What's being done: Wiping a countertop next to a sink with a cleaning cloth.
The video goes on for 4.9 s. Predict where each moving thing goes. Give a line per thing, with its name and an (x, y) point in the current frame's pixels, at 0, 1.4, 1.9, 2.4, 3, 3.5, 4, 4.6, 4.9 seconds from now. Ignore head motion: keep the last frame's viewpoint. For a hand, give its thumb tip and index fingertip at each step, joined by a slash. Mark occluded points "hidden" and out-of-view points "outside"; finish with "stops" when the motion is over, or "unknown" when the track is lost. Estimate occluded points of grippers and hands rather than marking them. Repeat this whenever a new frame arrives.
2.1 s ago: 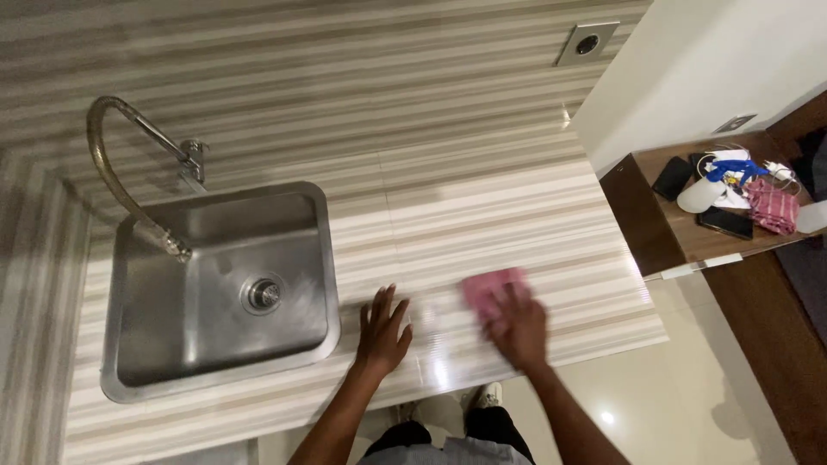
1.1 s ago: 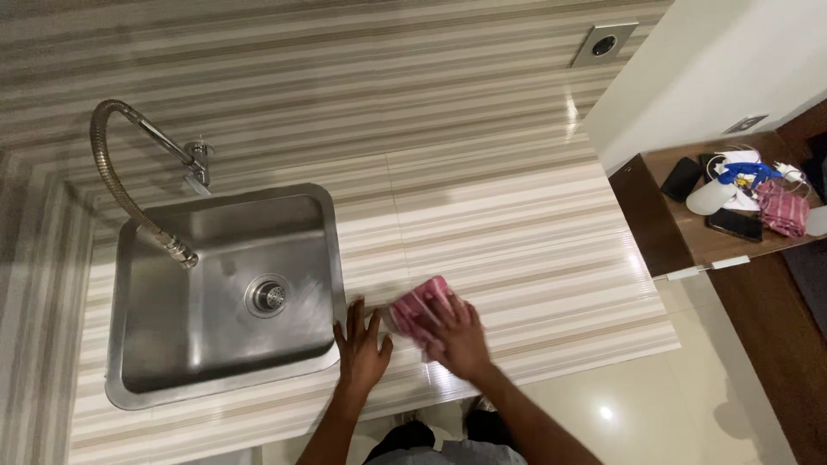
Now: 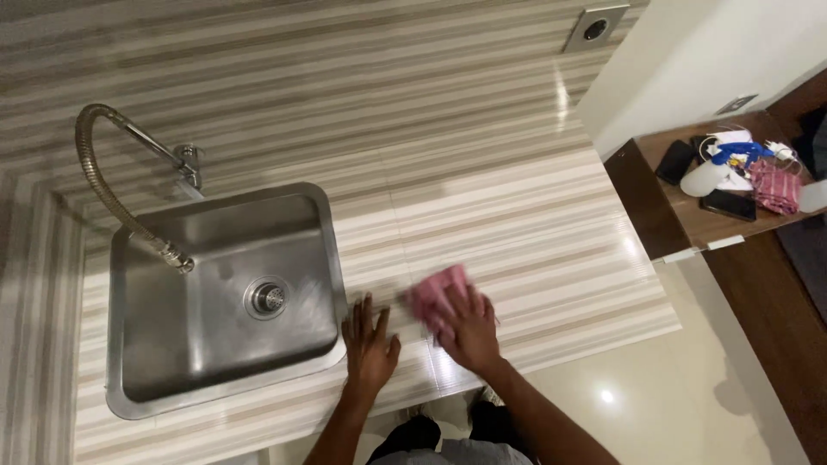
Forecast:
pink striped cleaning cloth: (442, 297) (501, 297) (499, 310) (525, 304) (503, 319) (486, 302) (486, 290) (470, 298) (535, 286)
left hand: (394, 335)/(384, 306) (438, 333)/(434, 304) (471, 335)/(464, 307) (487, 340)/(475, 314) (463, 322)/(461, 296) (438, 315)/(441, 289) (438, 313)/(445, 287) (435, 313)/(440, 289) (432, 311)/(437, 287)
right hand: (449, 315)/(444, 288) (492, 322)/(503, 289) (507, 333)/(513, 296) (532, 329)/(532, 296) (497, 355)/(490, 324) (480, 335)/(483, 302) (472, 314)/(487, 289) (451, 315)/(473, 281) (515, 287)/(521, 275)

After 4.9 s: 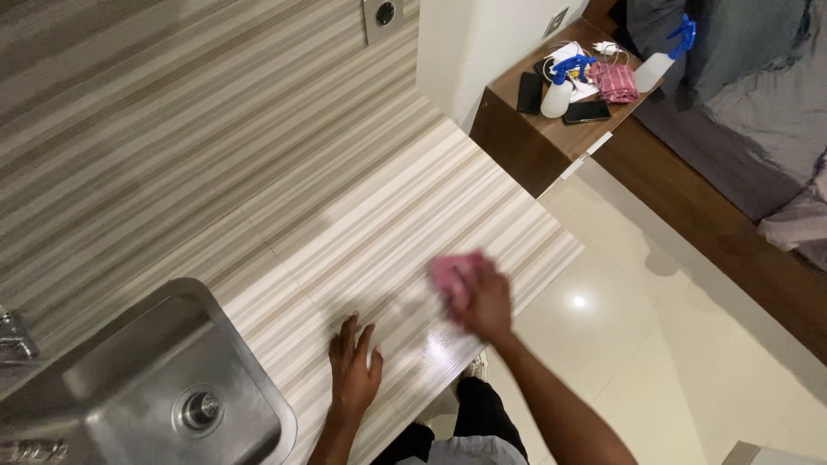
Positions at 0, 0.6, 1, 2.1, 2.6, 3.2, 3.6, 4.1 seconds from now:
pink striped cleaning cloth: (459, 279) (491, 272) (500, 273) (527, 253) (496, 236) (469, 254) (475, 230) (483, 227)
left hand: (375, 349)/(370, 323) (400, 343)/(397, 317) (430, 334)/(429, 307) (485, 291)/(476, 271) (447, 288)/(439, 267) (436, 289)/(430, 275) (438, 295)/(427, 277) (433, 298)/(423, 281)
right hand: (440, 290)/(443, 273) (473, 290)/(485, 259) (490, 293)/(493, 259) (526, 279)/(517, 247) (492, 263)/(486, 229) (470, 279)/(456, 245) (473, 232)/(476, 208) (472, 234)/(475, 213)

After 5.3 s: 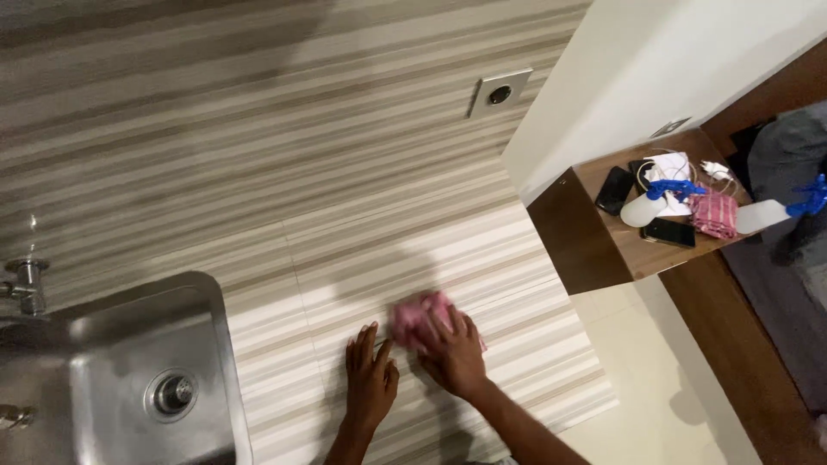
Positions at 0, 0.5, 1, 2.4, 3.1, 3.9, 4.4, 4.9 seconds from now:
pink striped cleaning cloth: (424, 322) (435, 310) (440, 317) (435, 371) (480, 354) (524, 282) (425, 356) (475, 359)
left hand: (391, 364)/(391, 341) (388, 361)/(387, 335) (392, 364)/(389, 338) (418, 383)/(413, 355) (420, 386)/(420, 354) (405, 366)/(400, 339) (406, 378)/(400, 351) (428, 403)/(425, 376)
right hand: (422, 343)/(422, 313) (428, 335)/(429, 305) (431, 339)/(433, 310) (436, 389)/(439, 358) (465, 374)/(464, 342) (507, 296)/(523, 269) (419, 397)/(414, 363) (457, 394)/(469, 350)

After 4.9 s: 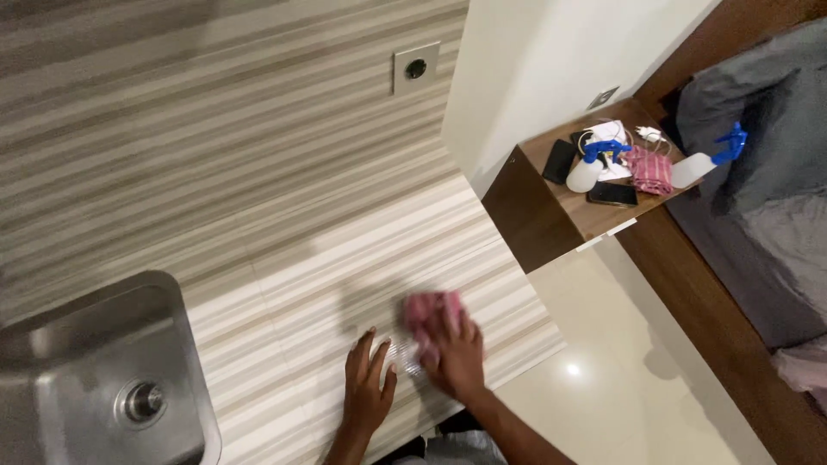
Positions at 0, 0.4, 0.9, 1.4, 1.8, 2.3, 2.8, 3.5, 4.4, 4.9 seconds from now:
pink striped cleaning cloth: (434, 319) (447, 316) (426, 339) (462, 288) (421, 348) (420, 342) (420, 340) (434, 323) (440, 324) (439, 341)
left hand: (392, 362)/(387, 338) (391, 376)/(386, 352) (380, 378)/(377, 353) (386, 368)/(383, 342) (394, 360)/(389, 335) (399, 349)/(393, 338) (397, 344)/(389, 330) (389, 345)/(382, 325) (368, 362)/(359, 341) (369, 360)/(350, 328)
right hand: (420, 354)/(427, 311) (456, 345)/(444, 311) (451, 326)/(459, 295) (432, 316)/(454, 276) (450, 325)/(442, 300) (436, 336)/(431, 321) (431, 321)/(436, 303) (400, 336)/(426, 291) (414, 341)/(437, 302) (427, 359)/(419, 333)

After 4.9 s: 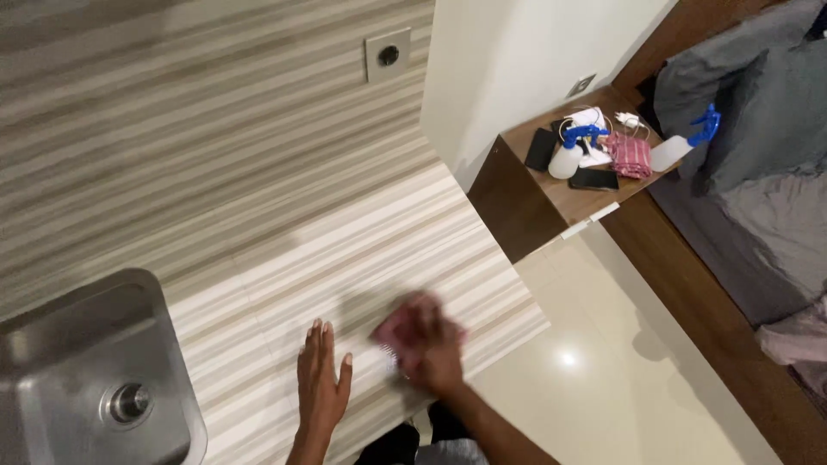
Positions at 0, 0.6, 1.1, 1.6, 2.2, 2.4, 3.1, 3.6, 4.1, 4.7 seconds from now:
pink striped cleaning cloth: (416, 331) (430, 320) (459, 325) (469, 313) (460, 292) (416, 337) (392, 332) (342, 365) (370, 325) (475, 305)
left hand: (347, 355)/(326, 325) (373, 354)/(343, 319) (421, 348)/(400, 316) (434, 350)/(420, 322) (399, 357)/(389, 332) (365, 360)/(356, 334) (311, 368)/(312, 343) (306, 367)/(307, 344) (288, 376)/(293, 352) (308, 375)/(313, 354)
right hand: (406, 350)/(396, 324) (419, 342)/(426, 303) (464, 344)/(466, 305) (464, 333)/(473, 299) (446, 311)/(452, 277) (410, 368)/(403, 328) (394, 357)/(395, 326) (327, 391)/(334, 348) (353, 336)/(373, 303) (449, 317)/(469, 290)

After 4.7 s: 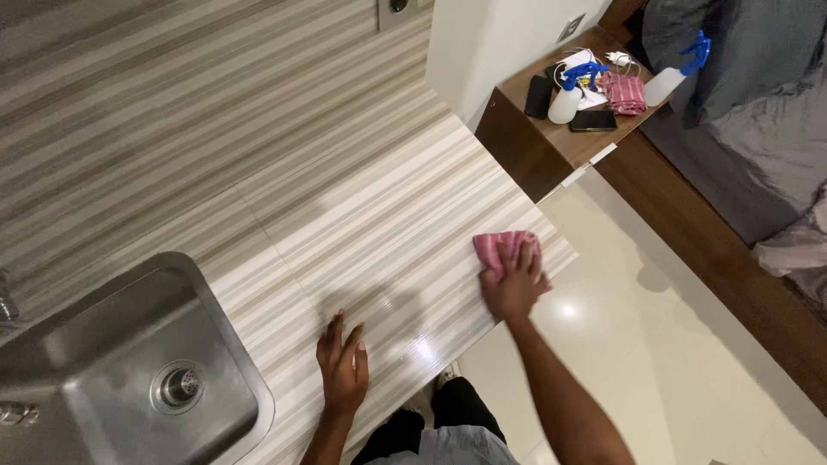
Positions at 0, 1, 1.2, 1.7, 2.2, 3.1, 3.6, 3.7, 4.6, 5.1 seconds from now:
pink striped cleaning cloth: (509, 260) (500, 254) (475, 280) (474, 276) (417, 301) (342, 358) (402, 309) (332, 361) (438, 307) (489, 236)
left hand: (360, 345)/(362, 324) (425, 330)/(411, 301) (432, 329)/(415, 302) (371, 346)/(364, 326) (307, 364)/(305, 344) (294, 366)/(293, 348) (296, 374)/(294, 352) (297, 376)/(297, 353) (395, 334)/(392, 313) (395, 325)/(392, 303)
right hand: (485, 275)/(501, 246) (486, 281)/(487, 245) (467, 303)/(481, 261) (455, 296)/(470, 258) (409, 321)/(412, 290) (338, 384)/(343, 372) (379, 335)/(389, 299) (325, 388)/(316, 355) (430, 333)/(439, 289) (466, 253)/(489, 213)

